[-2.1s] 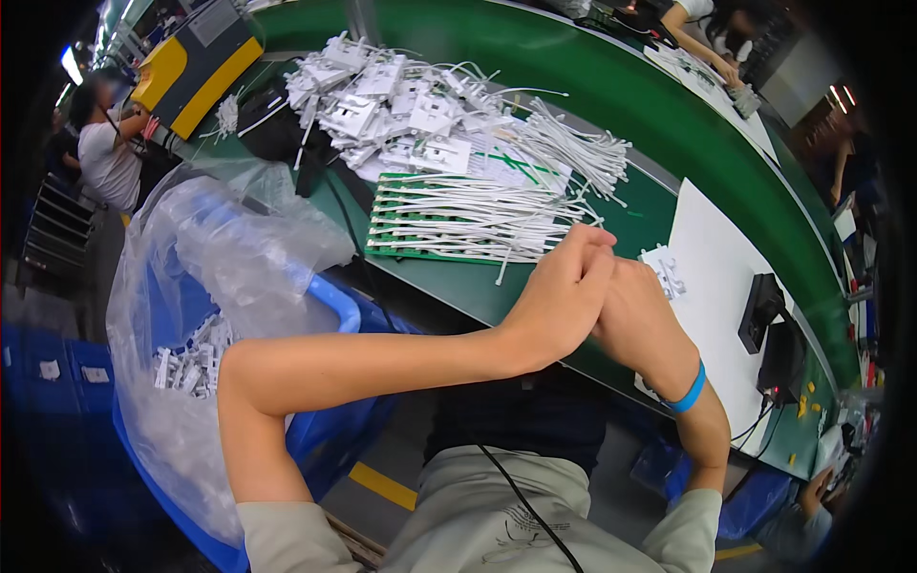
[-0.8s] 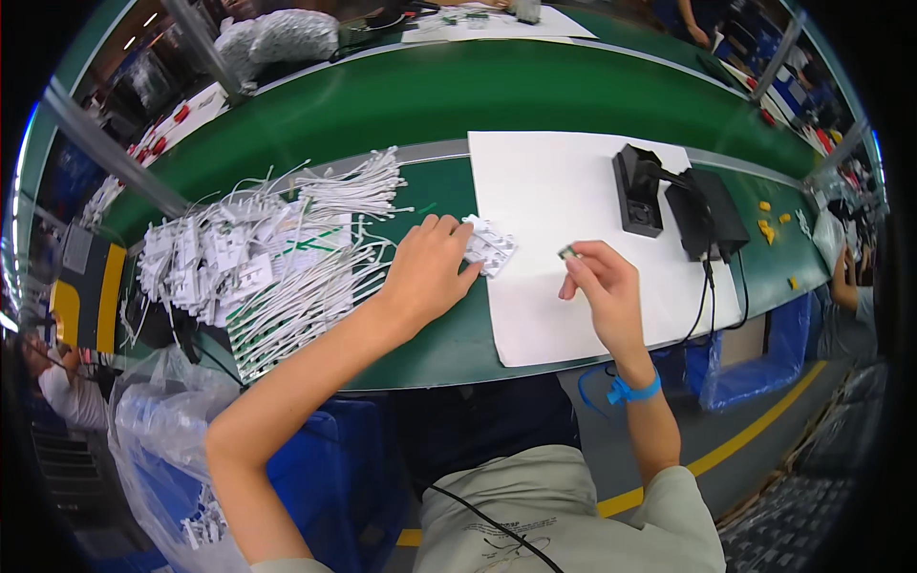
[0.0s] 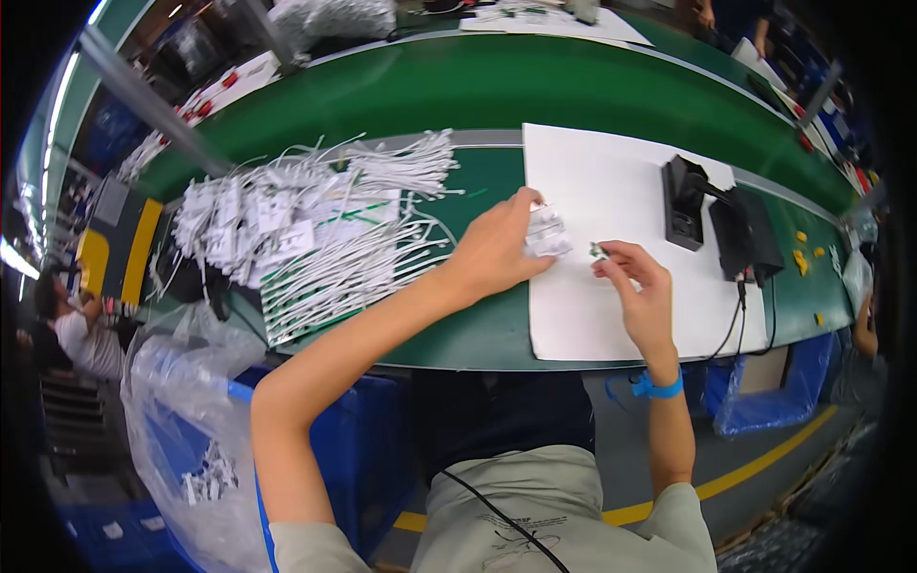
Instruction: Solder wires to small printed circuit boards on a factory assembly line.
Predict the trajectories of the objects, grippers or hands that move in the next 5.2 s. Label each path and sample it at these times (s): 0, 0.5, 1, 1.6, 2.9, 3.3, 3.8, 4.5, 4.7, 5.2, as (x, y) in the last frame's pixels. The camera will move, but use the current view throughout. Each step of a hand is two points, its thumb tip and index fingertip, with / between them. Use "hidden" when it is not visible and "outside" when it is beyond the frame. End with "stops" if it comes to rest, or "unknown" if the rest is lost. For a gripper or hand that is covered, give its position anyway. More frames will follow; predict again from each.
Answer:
small green circuit board with white wire: (596, 252) (604, 258) (566, 250) (398, 266) (400, 268) (507, 255) (588, 246) (591, 241) stops
white plastic housing: (546, 233) (514, 267) (388, 285) (388, 294) (387, 294) (415, 311) (584, 252) stops
black soldering iron: (712, 191) (712, 191) (712, 191) (712, 191) (712, 191) (712, 191) (712, 195) (716, 193) (716, 189) (735, 194)
left hand: (551, 259)/(536, 210) (540, 283)/(497, 263) (424, 288)/(395, 268) (414, 290)/(393, 271) (399, 271)/(393, 261) (425, 289)/(420, 285) (588, 253)/(571, 240) (588, 243)/(580, 226) stops
right hand: (606, 264)/(603, 246) (609, 268)/(607, 254) (574, 255)/(565, 236) (424, 276)/(409, 251) (437, 293)/(429, 267) (470, 313)/(474, 289) (687, 188)/(703, 190) (696, 182)/(703, 185) (700, 178)/(705, 186) (722, 177)/(727, 192)

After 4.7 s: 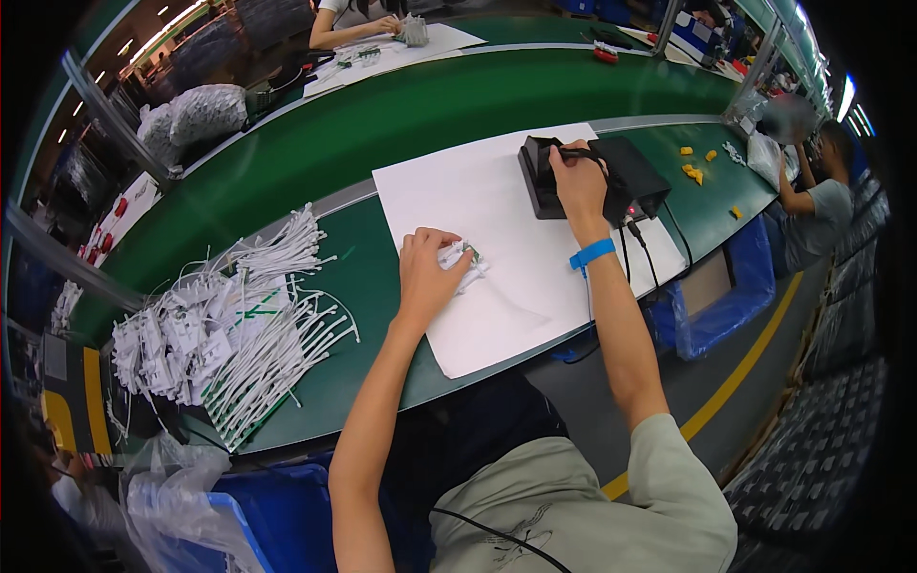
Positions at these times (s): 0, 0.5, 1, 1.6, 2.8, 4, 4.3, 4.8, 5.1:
small green circuit board with white wire: (470, 254) (474, 254) (455, 259) (450, 256) hidden (446, 270) stops
white plastic housing: (461, 264) (465, 263) (445, 268) (431, 263) hidden (425, 273) stops
black soldering iron: (572, 152) (588, 148) (550, 175) (536, 209) (515, 239) (514, 255) (512, 257) (535, 236) (540, 232)
left hand: (466, 255)/(454, 243) (467, 254)/(456, 244) (448, 256)/(447, 237) (465, 300)/(449, 267) unknown
right hand: (553, 149)/(563, 153) (570, 139)/(582, 149) (544, 169)/(550, 171) (535, 207)/(545, 207) (505, 237)/(522, 240) (505, 258)/(523, 258) (501, 260)/(521, 259) (523, 235)/(541, 240) (535, 225)/(551, 231)

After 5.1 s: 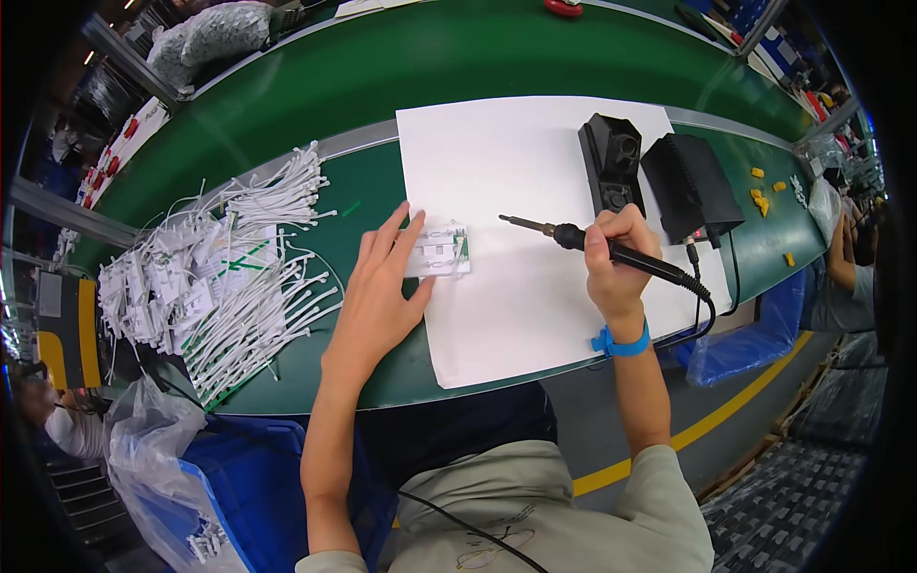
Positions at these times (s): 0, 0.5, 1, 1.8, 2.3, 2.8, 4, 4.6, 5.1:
small green circuit board with white wire: (461, 248) (442, 227) (442, 224) (439, 224) (445, 222) (408, 240) (442, 212) stops
white plastic housing: (437, 251) (437, 250) (442, 252) (442, 253) (434, 249) (409, 262) (460, 231) stops
black soldering iron: (595, 245) (508, 247) (491, 250) (504, 246) (586, 224) (624, 220) (513, 248) (497, 247) (496, 236)
left hand: (428, 281)/(425, 235) (455, 277)/(402, 237) (466, 278)/(414, 253) (465, 277)/(414, 249) (490, 260)/(494, 237) (389, 244)/(380, 240) (455, 252)/(450, 254) (461, 254)/(456, 258) (463, 254)/(458, 256)
right hand: (587, 226)/(604, 238) (497, 229)/(517, 236) (488, 228)/(510, 237) (513, 220)/(532, 235) (608, 198)/(613, 220) (640, 197)/(639, 216) (521, 214)/(542, 225) (505, 217)/(525, 229) (510, 204)/(528, 221)

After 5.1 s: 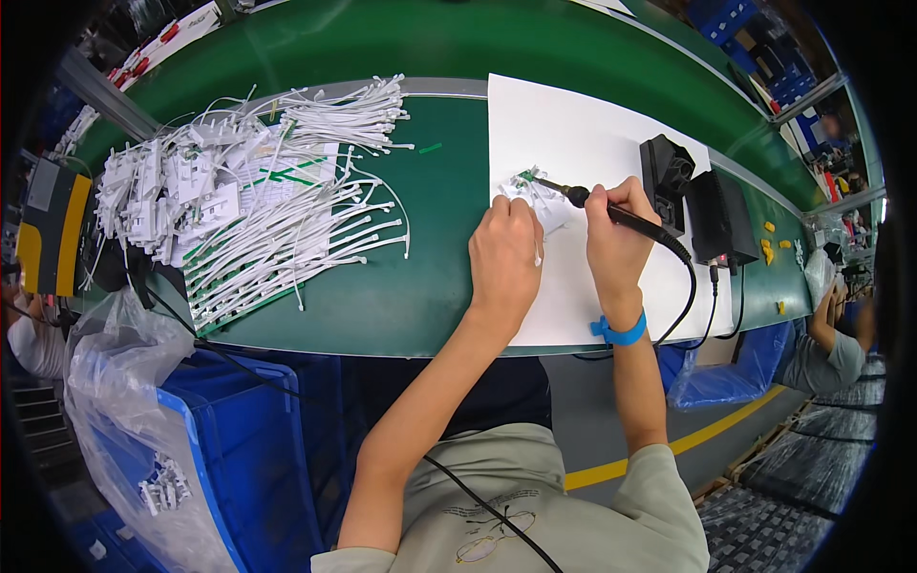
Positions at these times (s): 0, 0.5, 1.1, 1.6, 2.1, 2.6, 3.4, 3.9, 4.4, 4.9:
small green circuit board with white wire: (526, 176) (533, 175) (545, 175) (546, 177) (532, 176) (474, 31) (216, 24) stops
white plastic housing: (536, 201) (542, 202) (555, 200) (554, 204) (541, 199) (471, 59) (221, 32) stops
black soldering iron: (599, 205) (705, 236) (714, 186) (700, 172) stops
left hand: (530, 221)/(526, 222) (529, 220)/(525, 221) (527, 224)/(521, 226) (535, 223)/(525, 224) (519, 229)/(500, 228) (465, 88)/(458, 83) (252, 63)/(238, 56) (232, 322)/(208, 250) (254, 317)/(217, 223) (256, 324)/(217, 231)
right hand: (592, 186)/(603, 206) (713, 223)/(710, 242) (693, 168)/(699, 180) (680, 165)/(686, 169) (540, 220)/(574, 196) (533, 190)/(573, 143) (558, 194)/(565, 158) (513, 209)/(501, 190) (410, 288)/(402, 271) (372, 252)/(372, 240)

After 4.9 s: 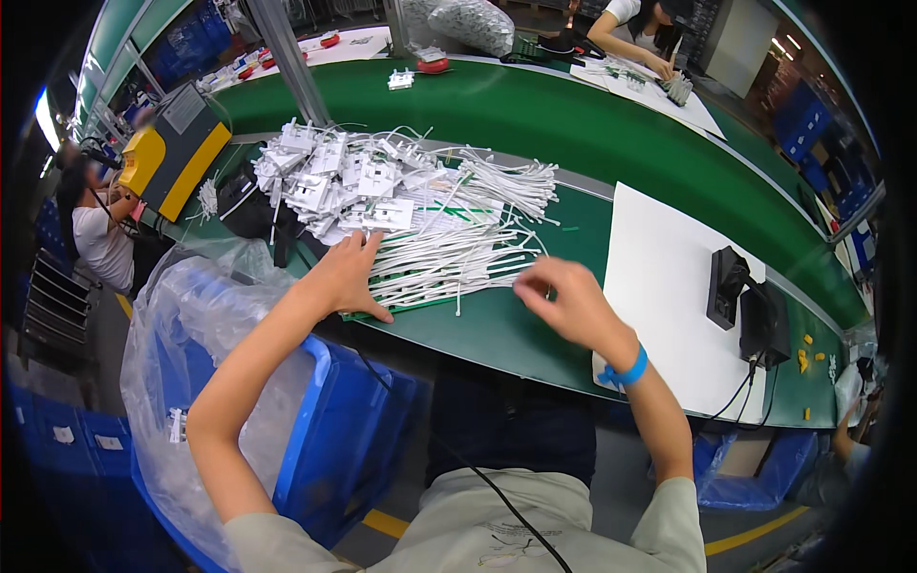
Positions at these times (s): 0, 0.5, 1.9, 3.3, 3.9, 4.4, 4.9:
small green circuit board with white wire: (470, 172) (464, 157) (640, 91) (595, 225) (461, 247) (423, 250) (401, 260)
white plastic housing: hidden hidden hidden (499, 251) (431, 270) (391, 287) (397, 296)
left hand: (387, 319)/(378, 231) (389, 317)/(381, 238) (177, 409)/(166, 403) (473, 255)/(491, 221) (416, 249)/(418, 238) (383, 230)/(435, 278) (361, 216)/(445, 247)
right hand: (522, 290)/(523, 281) (476, 177)/(470, 173) (668, 104)/(644, 89) (589, 226)/(577, 210) (473, 259)/(470, 239) (446, 251)/(447, 234) (424, 269)/(417, 246)

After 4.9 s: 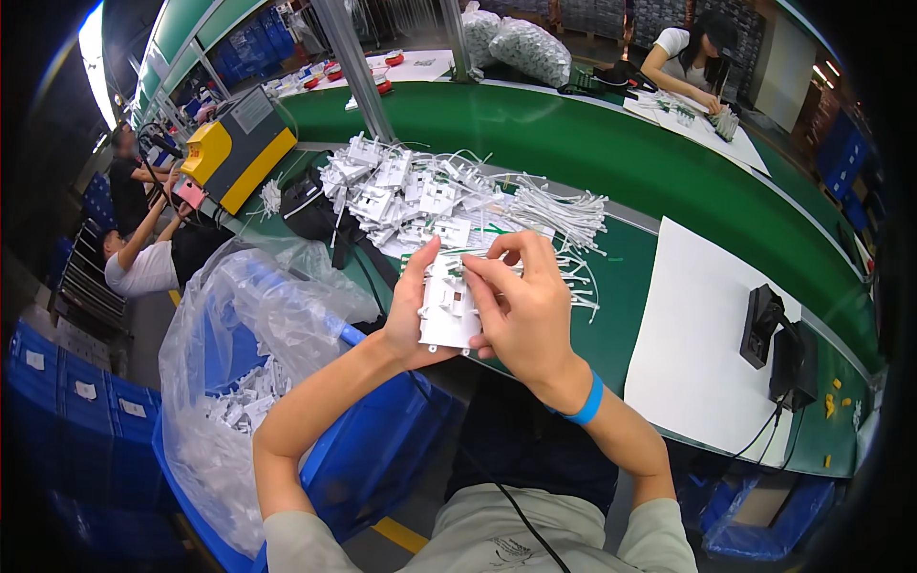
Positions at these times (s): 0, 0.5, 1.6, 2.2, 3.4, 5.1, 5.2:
black soldering iron: (787, 324) (787, 324) (787, 324) (787, 324) (801, 343) (725, 347) (724, 348)
small green circuit board with white wire: (458, 268) (477, 265) (518, 306) (669, 332) (678, 341) (671, 325) (671, 325)
white plastic housing: (450, 304) (476, 299) (501, 328) (656, 330) (664, 338) (658, 319) (658, 318)
left hand: (423, 228)/(498, 264) (452, 242)/(491, 258) (519, 317)/(527, 270) (659, 332)/(652, 303) (655, 375)/(673, 345) (656, 342)/(663, 326) (656, 342)/(663, 327)
right hand: (477, 282)/(473, 260) (503, 279)/(499, 244) (523, 304)/(526, 305) (673, 334)/(667, 340) (799, 338)/(803, 330) (719, 336)/(725, 348) (717, 336)/(724, 348)

